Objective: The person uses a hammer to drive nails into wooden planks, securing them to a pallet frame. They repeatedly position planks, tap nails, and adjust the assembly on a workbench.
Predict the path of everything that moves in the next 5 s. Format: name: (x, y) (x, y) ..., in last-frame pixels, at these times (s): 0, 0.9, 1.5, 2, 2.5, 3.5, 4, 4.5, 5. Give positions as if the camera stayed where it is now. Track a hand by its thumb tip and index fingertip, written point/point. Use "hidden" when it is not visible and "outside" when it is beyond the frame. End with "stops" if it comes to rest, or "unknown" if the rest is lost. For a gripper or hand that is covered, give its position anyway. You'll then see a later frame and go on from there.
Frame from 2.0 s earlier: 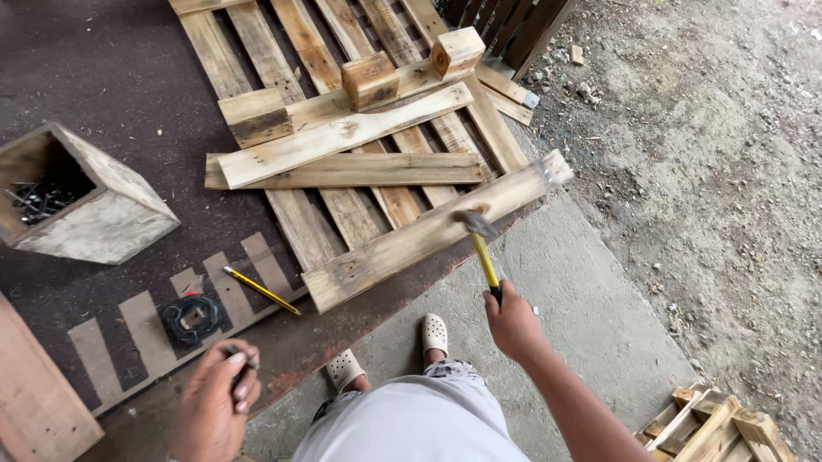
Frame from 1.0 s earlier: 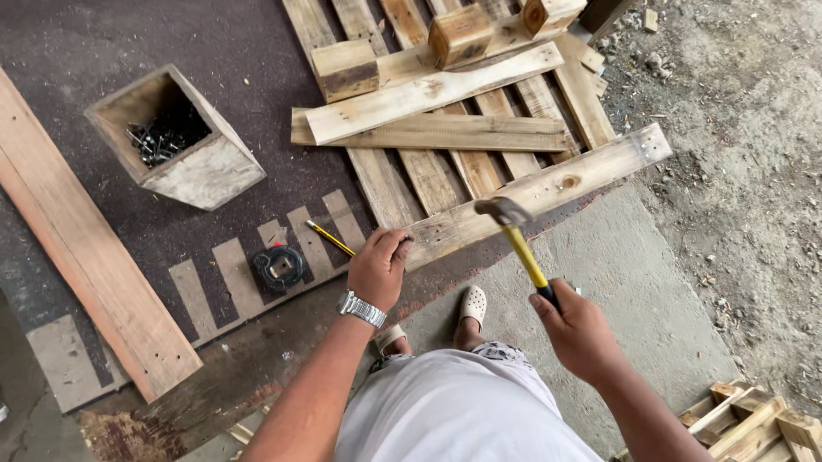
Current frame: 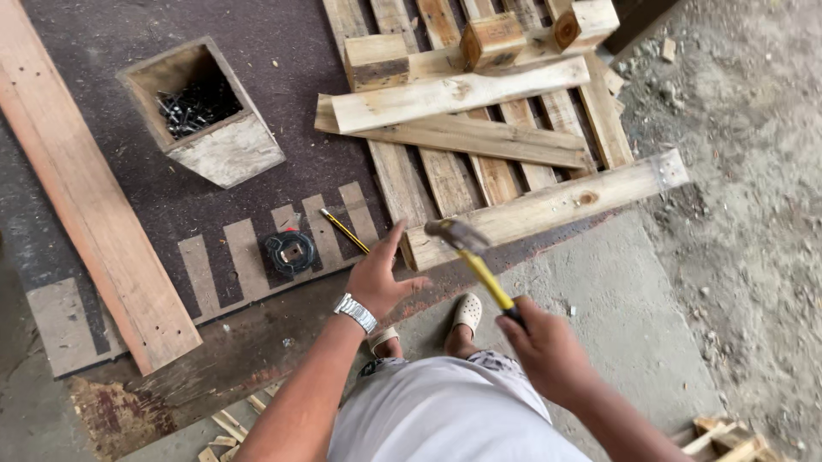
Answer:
yellow-handled claw hammer: (483, 272) (471, 284) (524, 238) (590, 249) (588, 264) (574, 254) (472, 284) (524, 325) (667, 435)
handful of dark nails: hidden (353, 312) (329, 350) (327, 356) (326, 358) (337, 375) (350, 362) (390, 343) hidden
left hand: (434, 281)/(405, 214) (355, 297)/(359, 292) (326, 330)/(332, 331) (325, 336)/(330, 335) (326, 336)/(331, 336) (336, 342)/(340, 351) (346, 334)/(354, 343) (393, 317)/(400, 319) (595, 228)/(576, 224)
right hand: (511, 324)/(520, 331) (501, 319)/(509, 323) (533, 299)/(528, 303) (558, 311)/(550, 315) (561, 328)/(554, 332) (553, 321)/(549, 318) (482, 316)/(492, 317) (562, 359)/(564, 354) (662, 419)/(661, 422)

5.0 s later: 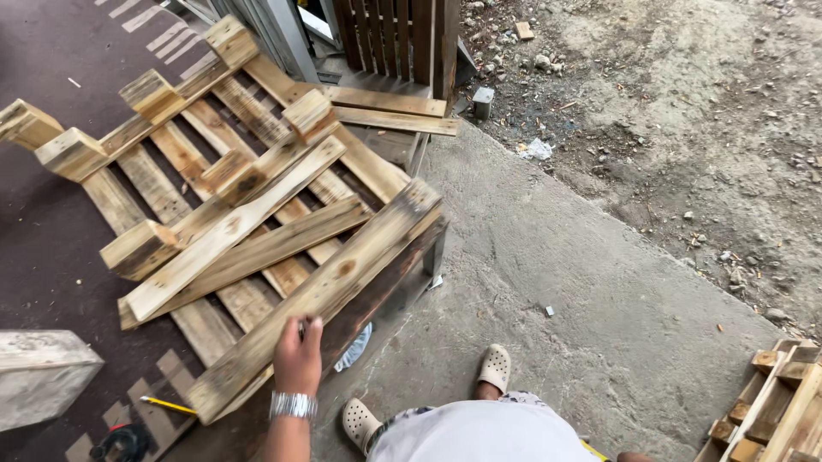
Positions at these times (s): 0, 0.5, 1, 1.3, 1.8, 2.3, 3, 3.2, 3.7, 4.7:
yellow-handled claw hammer: (592, 450) (631, 352) (655, 165) (572, 129) (401, 56) (309, 100) (281, 115) stops
pale wooden plank with a knot: (238, 226) (238, 226) (238, 226) (238, 226) (238, 226) (238, 226) (260, 231) (262, 230) (175, 172) (173, 79)
left hand: (322, 311)/(318, 311) (388, 260)/(351, 238) (390, 128)/(395, 143) (400, 163)/(396, 178) (366, 196)/(368, 212) (347, 199)/(353, 219) (281, 187)/(290, 198) (282, 192)/(294, 199) (234, 115)/(225, 125) (137, 120)/(144, 137)
right hand: (568, 437)/(576, 439) (589, 340)/(592, 341) (557, 203)/(562, 204) (536, 134)/(542, 136) (432, 56)/(425, 55) (339, 78)/(323, 79) (320, 87)/(312, 92) (316, 77)/(312, 84) (312, 45)/(256, 52) (254, 32)/(222, 16)

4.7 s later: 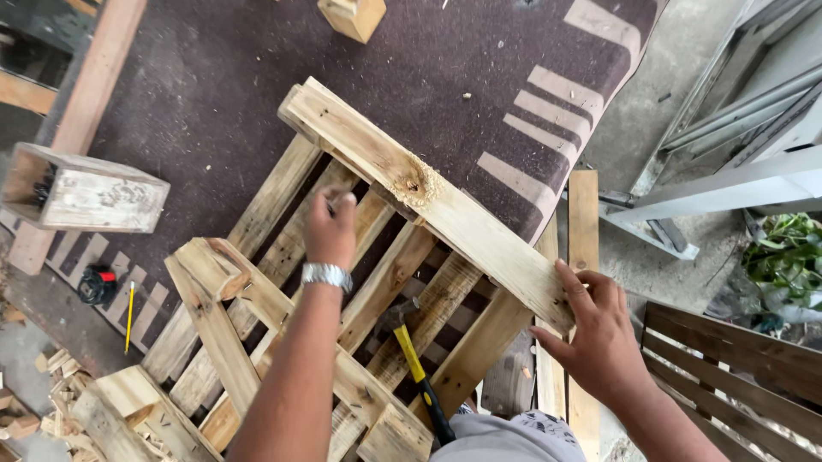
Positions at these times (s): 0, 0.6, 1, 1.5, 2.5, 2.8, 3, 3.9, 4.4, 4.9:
pale wooden plank with a knot: (434, 203) (429, 213) (431, 222) (354, 291) (347, 293) stops
darker brown wooden plank: (218, 340) (218, 340) (218, 340) (233, 375) (409, 217) (416, 211) (423, 212) (402, 210) (409, 232) (415, 246)
left hand: (349, 193)/(344, 194) (341, 143)/(338, 148) (301, 100)/(284, 89) (263, 375)/(209, 390) (401, 227)/(405, 228) (363, 188)/(349, 195) (288, 101)/(262, 85) (283, 93)/(283, 96) (269, 88)/(270, 87) (266, 92)/(263, 89)
right hand: (536, 326)/(565, 255) (531, 346)/(557, 280) (535, 360)/(564, 301) (458, 373)/(462, 323) (519, 312)/(510, 282) (515, 329)/(544, 264) (519, 336)/(564, 276) (520, 340)/(567, 290) (545, 346)/(563, 316) (537, 361)/(553, 333)

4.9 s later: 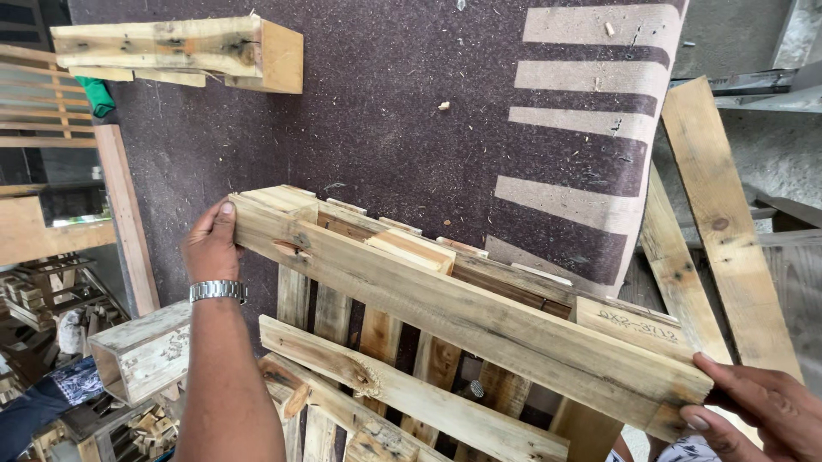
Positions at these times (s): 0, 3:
darker brown wooden plank: (456, 314) (438, 306)
left hand: (229, 199)/(230, 193) (212, 197)/(226, 215)
right hand: (690, 415)/(703, 365) (686, 438)/(710, 382)

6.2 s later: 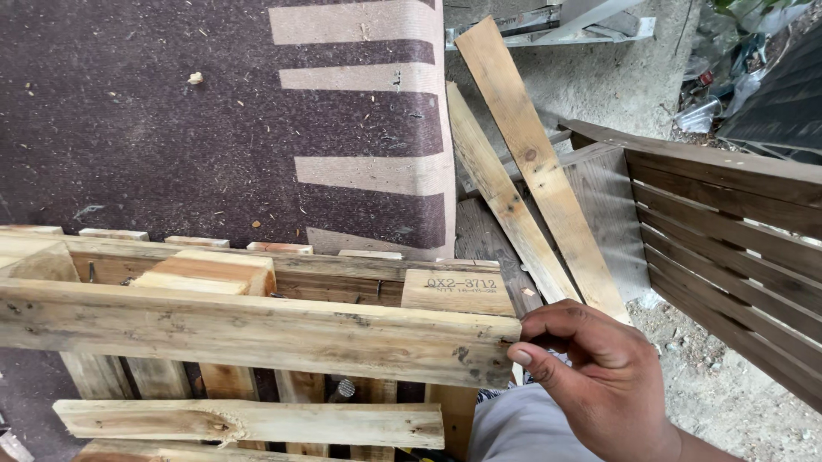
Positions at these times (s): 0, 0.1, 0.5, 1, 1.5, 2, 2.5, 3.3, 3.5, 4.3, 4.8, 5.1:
yellow-handled claw hammer: (347, 389) (347, 389) (347, 389) (347, 389) (347, 389) (347, 389) (376, 405) (431, 436) (510, 461) (658, 399) (681, 389) (661, 398)
pale wooden plank with a knot: (250, 422) (250, 422) (250, 422) (250, 422) (250, 422) (250, 422) (242, 443) outside (185, 444) stops
darker brown wooden plank: (244, 332) (235, 331) (269, 327) (290, 322) (279, 320) (191, 307) stops
handful of dark nails: hidden hidden hidden hidden hidden (87, 454) (163, 455) (266, 455) (289, 455) (406, 388) (449, 317) hidden
right hand: (519, 356)/(523, 336) (529, 348)/(537, 330) (527, 339)/(531, 324) (523, 328)/(533, 315) (525, 315)/(535, 303) (547, 356)/(548, 346) outside/(438, 438) outside/(498, 453) outside outside/(695, 447) outside/(708, 433) outside/(721, 441)

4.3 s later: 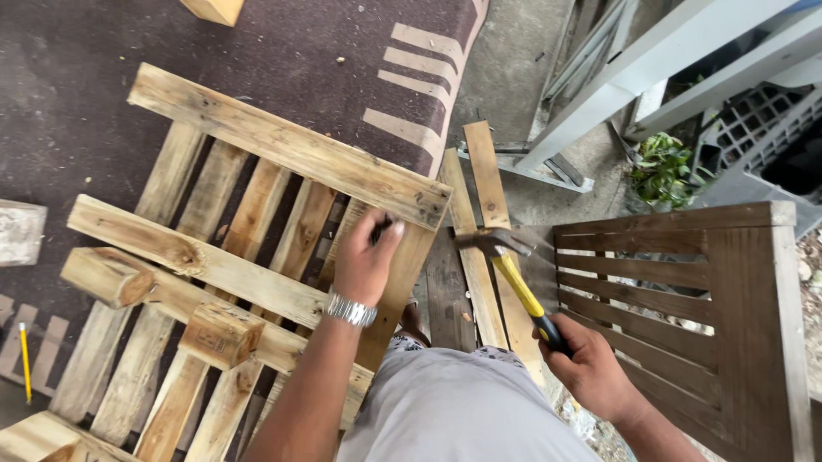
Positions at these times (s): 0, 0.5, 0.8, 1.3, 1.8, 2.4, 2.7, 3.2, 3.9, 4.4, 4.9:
yellow-handled claw hammer: (519, 285) (525, 251) (510, 234) (511, 222) (522, 242) (467, 259) (456, 240) (469, 229) (461, 238) (451, 257) (450, 260)
darker brown wooden plank: (290, 146) (290, 146) (290, 146) (290, 146) (290, 146) (280, 144) (259, 139) (262, 150) (273, 139) stops
handful of dark nails: (380, 231) (421, 189) hidden hidden hidden hidden hidden hidden hidden hidden hidden
left hand: (399, 227)/(397, 224) (432, 190)/(428, 182) (437, 194)/(434, 185) (441, 197)/(434, 191) (443, 206)/(438, 172) (387, 232)/(401, 174) (369, 217)/(379, 154) (374, 219)/(377, 160) (379, 222)/(385, 166) (382, 219)/(385, 164) (385, 216)/(386, 164)
right hand: (554, 354)/(538, 339) (540, 315)/(540, 301) (535, 295)/(540, 284) (533, 286)/(541, 284) (528, 297)/(535, 290) (466, 291)/(472, 296) (455, 280)/(460, 286) (466, 279)/(465, 287) (462, 300)/(460, 302) (452, 316)/(449, 317) (449, 320)/(448, 323)

